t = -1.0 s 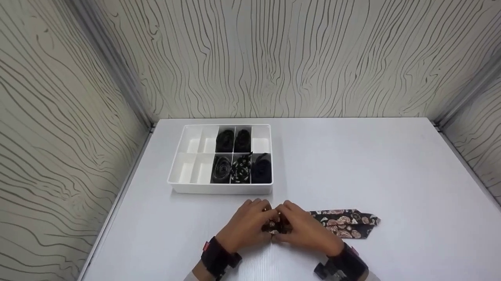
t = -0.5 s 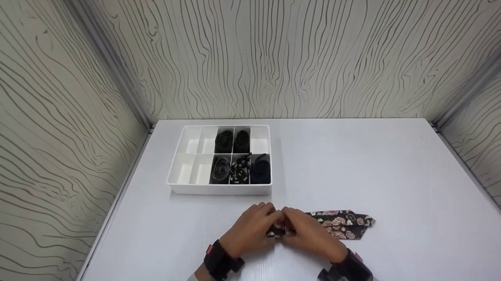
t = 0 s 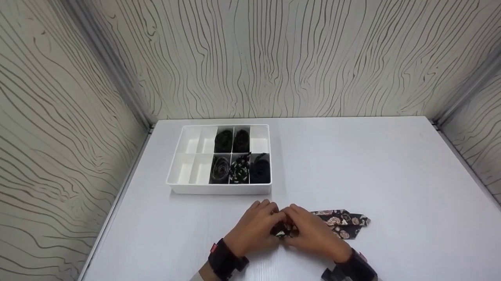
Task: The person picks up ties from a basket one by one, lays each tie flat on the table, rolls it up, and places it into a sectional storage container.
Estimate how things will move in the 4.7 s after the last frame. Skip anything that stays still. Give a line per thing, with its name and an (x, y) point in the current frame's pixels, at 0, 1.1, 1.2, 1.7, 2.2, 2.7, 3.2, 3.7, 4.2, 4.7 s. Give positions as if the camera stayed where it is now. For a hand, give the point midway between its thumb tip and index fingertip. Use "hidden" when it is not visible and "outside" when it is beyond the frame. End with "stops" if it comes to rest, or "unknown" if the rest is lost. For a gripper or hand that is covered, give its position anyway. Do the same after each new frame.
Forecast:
dark floral paisley tie: (332, 223) (291, 229) (293, 228) (289, 228) (291, 228) (294, 232) (290, 232) (287, 231) (285, 222) (282, 214)
left hand: (289, 234) (289, 233) (291, 234) (293, 234) (297, 234) (299, 235) (300, 239) (294, 231) (293, 225) (293, 220)
right hand: (287, 234) (294, 233) (293, 235) (293, 235) (292, 234) (295, 234) (293, 238) (297, 235) (293, 229) (293, 216)

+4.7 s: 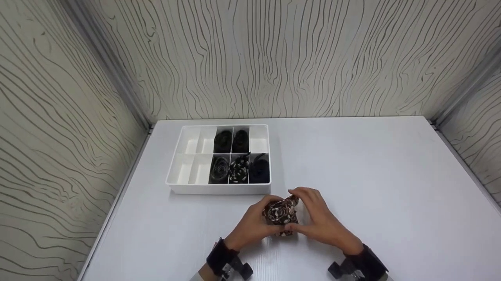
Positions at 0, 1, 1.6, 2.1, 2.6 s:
dark floral paisley tie: (281, 214) (256, 154) (257, 132) (262, 132) hidden
left hand: (292, 220) (263, 159) (261, 137) (265, 138) unknown
right hand: (293, 216) (280, 180) (274, 182) (274, 182) unknown

